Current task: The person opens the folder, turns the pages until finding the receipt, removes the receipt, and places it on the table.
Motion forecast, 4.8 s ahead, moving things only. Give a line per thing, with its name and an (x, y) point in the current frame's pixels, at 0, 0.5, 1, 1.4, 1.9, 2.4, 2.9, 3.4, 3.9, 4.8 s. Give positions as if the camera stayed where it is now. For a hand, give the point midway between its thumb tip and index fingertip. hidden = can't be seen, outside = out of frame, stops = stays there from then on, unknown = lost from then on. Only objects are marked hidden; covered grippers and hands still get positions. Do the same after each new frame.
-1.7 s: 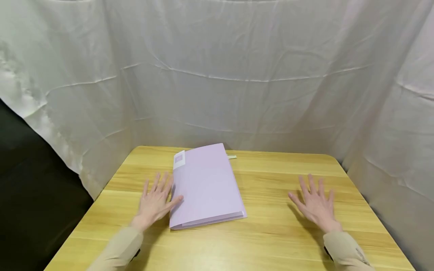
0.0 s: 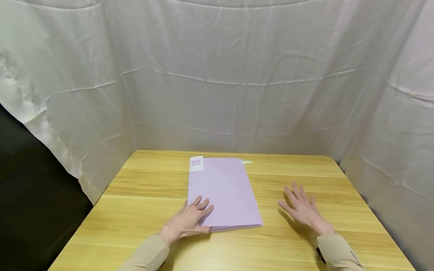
lilac folder: (222, 192) (234, 195) (239, 198) (239, 197) (237, 193) (229, 187) (218, 184) (206, 194) stops
left hand: (214, 218) (222, 221) (226, 222) (227, 220) (221, 209) (218, 201) (211, 191) (198, 178) (186, 174) (163, 179)
right hand: (284, 195) (281, 201) (275, 208) stops

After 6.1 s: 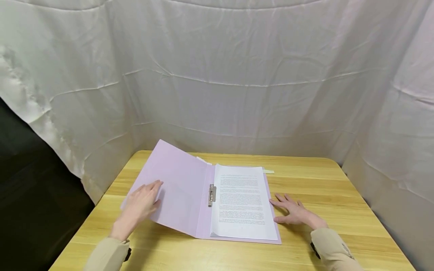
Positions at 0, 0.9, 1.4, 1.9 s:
left hand: (162, 192) (184, 193) (200, 193) unknown

